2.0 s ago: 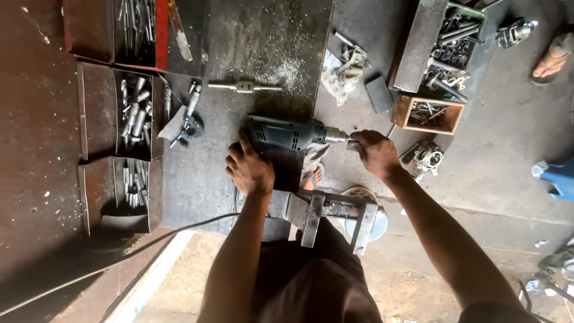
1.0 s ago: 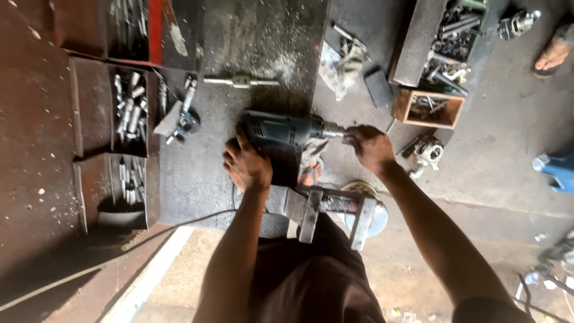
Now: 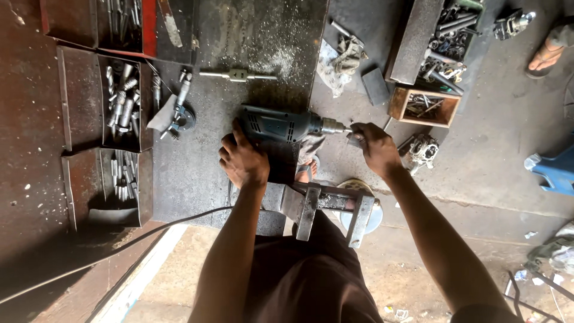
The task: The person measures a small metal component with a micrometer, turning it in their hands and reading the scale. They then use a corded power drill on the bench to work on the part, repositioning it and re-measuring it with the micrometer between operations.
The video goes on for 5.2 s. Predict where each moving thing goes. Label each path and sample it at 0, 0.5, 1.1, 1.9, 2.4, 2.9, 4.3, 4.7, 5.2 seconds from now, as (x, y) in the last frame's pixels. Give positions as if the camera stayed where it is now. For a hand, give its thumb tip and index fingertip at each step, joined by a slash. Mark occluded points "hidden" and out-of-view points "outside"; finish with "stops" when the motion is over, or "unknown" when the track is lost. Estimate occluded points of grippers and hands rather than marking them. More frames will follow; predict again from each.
reddish-brown sandpaper piece: (355, 140) (351, 136) (350, 138) (391, 147) (386, 150) (371, 156) (354, 130) (353, 137) (352, 141)
right hand: (362, 136)/(358, 125) (360, 134)/(350, 128) (357, 134)/(350, 132) (420, 136)/(387, 129) (390, 154)/(398, 143) (380, 153)/(376, 144) (360, 131)/(350, 127) (348, 142)/(349, 126) (345, 139)/(351, 134)

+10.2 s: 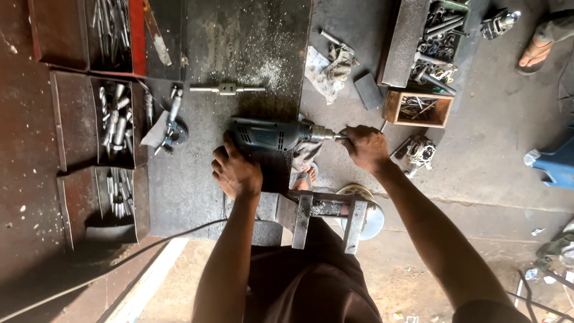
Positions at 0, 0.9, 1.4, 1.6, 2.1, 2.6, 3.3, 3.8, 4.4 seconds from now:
reddish-brown sandpaper piece: (345, 142) (361, 144) (345, 139) (347, 140) (344, 139) (385, 160) (390, 154) (375, 146) (370, 149)
right hand: (340, 136)/(344, 138) (354, 141)/(354, 137) (339, 139)/(346, 135) (341, 137)/(347, 136) (338, 139)/(345, 135) (378, 146)/(372, 153) (398, 146)/(388, 128) (375, 147)/(377, 133) (373, 154)/(377, 135)

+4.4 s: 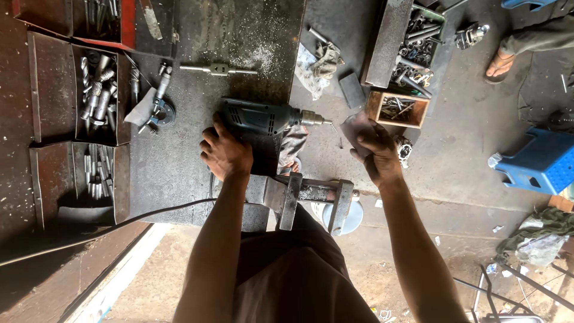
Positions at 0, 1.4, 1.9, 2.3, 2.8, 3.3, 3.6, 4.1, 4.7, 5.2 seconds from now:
reddish-brown sandpaper piece: (357, 133) (351, 140) (334, 124) (335, 129) (331, 129) stops
right hand: (361, 137)/(364, 120) (356, 123)/(351, 118) (328, 128)/(328, 120) (323, 136)/(327, 118) (320, 132)/(327, 122) (325, 130)/(330, 126) (325, 129)/(329, 124) (325, 128)/(329, 121) stops

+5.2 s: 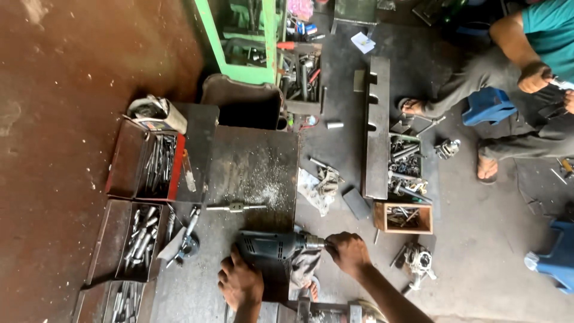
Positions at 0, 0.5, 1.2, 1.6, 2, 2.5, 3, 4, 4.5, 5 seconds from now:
reddish-brown sandpaper piece: (331, 249) (331, 247) (332, 247) (333, 247) (385, 261) (267, 297) outside outside stops
micrometer with blue frame: (187, 239) (187, 239) (187, 239) (187, 239) (187, 239) (187, 239) (187, 239) (184, 211) outside outside
left hand: (249, 264)/(229, 244) (252, 265)/(229, 242) (254, 264)/(230, 244) (252, 264)/(231, 245) (259, 266)/(229, 248) (274, 301)/(274, 291) outside (199, 217)/(196, 218) outside outside
right hand: (327, 244)/(330, 243) (326, 241)/(331, 242) (328, 243)/(331, 244) (329, 243)/(332, 245) (375, 259)/(379, 260) (309, 298)/(307, 275) outside/(300, 315) outside outside outside

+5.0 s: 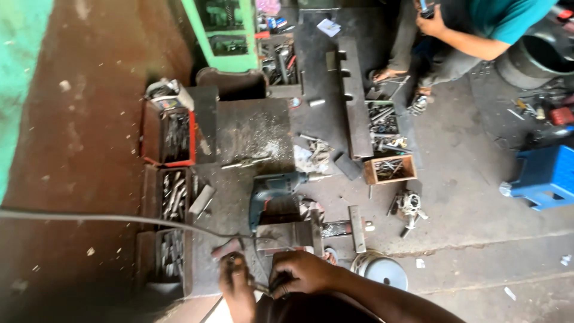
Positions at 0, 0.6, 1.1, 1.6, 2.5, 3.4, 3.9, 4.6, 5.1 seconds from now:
micrometer with blue frame: (257, 284) (316, 232) (325, 225) (325, 232) (347, 243) (333, 239) (318, 239) (300, 239) (288, 238)
small metal pin: hidden (304, 254) (303, 237) (320, 251) (339, 261) (330, 260) (321, 259) hidden hidden
left hand: (237, 261)/(242, 259) (295, 244)/(298, 235) (302, 245)/(301, 230) (315, 250)/(318, 244) (333, 262)/(335, 252) (326, 260)/(329, 255) (319, 260)/(315, 257) (293, 263)/(284, 256) (271, 249)/(271, 258)
right hand: (277, 301)/(275, 283) (317, 241)/(317, 237) (327, 232)/(327, 227) (328, 240)/(328, 236) (365, 228)/(354, 222) (351, 260)/(345, 243) (333, 253)/(330, 251) (313, 252)/(310, 248) (294, 253)/(296, 244)

